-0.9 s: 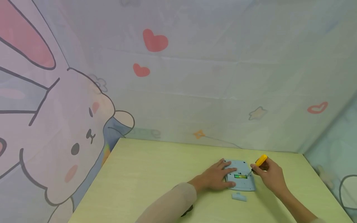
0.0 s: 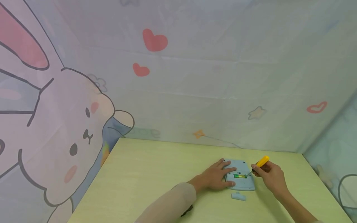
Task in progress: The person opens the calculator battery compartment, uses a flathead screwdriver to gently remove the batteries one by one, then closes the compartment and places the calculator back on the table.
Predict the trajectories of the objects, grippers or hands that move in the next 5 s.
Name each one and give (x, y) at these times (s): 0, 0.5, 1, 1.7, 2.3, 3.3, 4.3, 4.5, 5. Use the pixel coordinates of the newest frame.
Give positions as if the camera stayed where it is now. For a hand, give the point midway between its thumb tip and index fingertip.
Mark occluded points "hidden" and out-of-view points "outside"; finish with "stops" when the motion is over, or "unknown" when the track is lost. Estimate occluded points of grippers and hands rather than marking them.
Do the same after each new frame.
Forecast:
yellow-handled screwdriver: (258, 165) (258, 166) (261, 167) (255, 166) (263, 169) (262, 169) (261, 169) (264, 170) (267, 173)
right hand: (247, 163) (247, 164) (250, 164) (246, 166) (252, 164) (250, 164) (250, 164) (253, 164) (255, 166)

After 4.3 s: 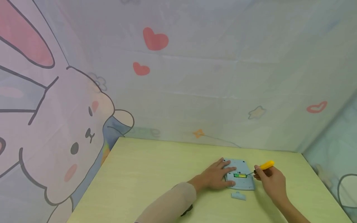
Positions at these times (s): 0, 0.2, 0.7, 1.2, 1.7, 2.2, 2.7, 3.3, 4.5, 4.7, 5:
yellow-handled screwdriver: (261, 168) (264, 170) (267, 173) (266, 170) (266, 165) (267, 164) (267, 166) (267, 166) (265, 173) stops
right hand: (250, 164) (253, 164) (254, 165) (255, 163) (255, 160) (257, 161) (258, 162) (259, 163) (259, 169) stops

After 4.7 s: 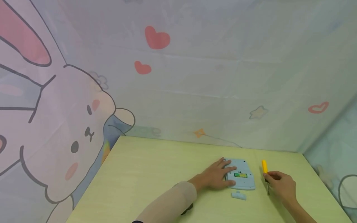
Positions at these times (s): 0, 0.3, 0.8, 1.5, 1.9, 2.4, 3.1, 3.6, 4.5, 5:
right hand: (259, 170) (259, 172) (257, 173) (257, 173) (257, 173) (255, 170) (242, 171) (238, 172) stops

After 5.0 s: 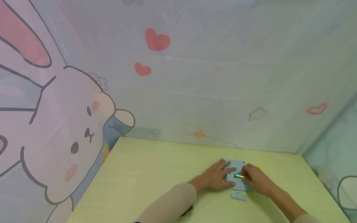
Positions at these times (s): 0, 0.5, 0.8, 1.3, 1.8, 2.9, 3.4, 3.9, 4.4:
green battery: (240, 177) (240, 176) (240, 177) (244, 177) (246, 177) (255, 175) (258, 175) stops
right hand: (236, 174) (236, 174) (237, 174) (240, 175) (242, 175) (250, 174) stops

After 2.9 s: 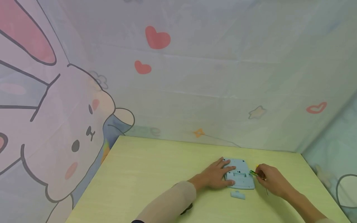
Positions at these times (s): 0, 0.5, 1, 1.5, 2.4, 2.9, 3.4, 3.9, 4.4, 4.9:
right hand: (250, 172) (252, 174) (252, 173) (253, 173) (251, 176) (251, 177) (251, 176) (251, 173) (249, 173) (242, 173)

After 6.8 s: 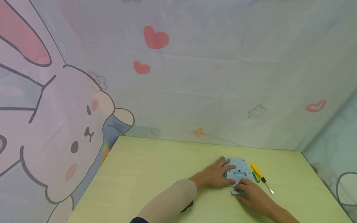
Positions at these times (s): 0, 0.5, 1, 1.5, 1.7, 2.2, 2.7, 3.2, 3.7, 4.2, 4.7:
light blue battery cover: (236, 193) (237, 194) (237, 194) (239, 184) (240, 181) (240, 175) stops
right hand: (229, 189) (229, 191) (231, 191) (233, 182) (234, 178) (235, 173) (235, 172) stops

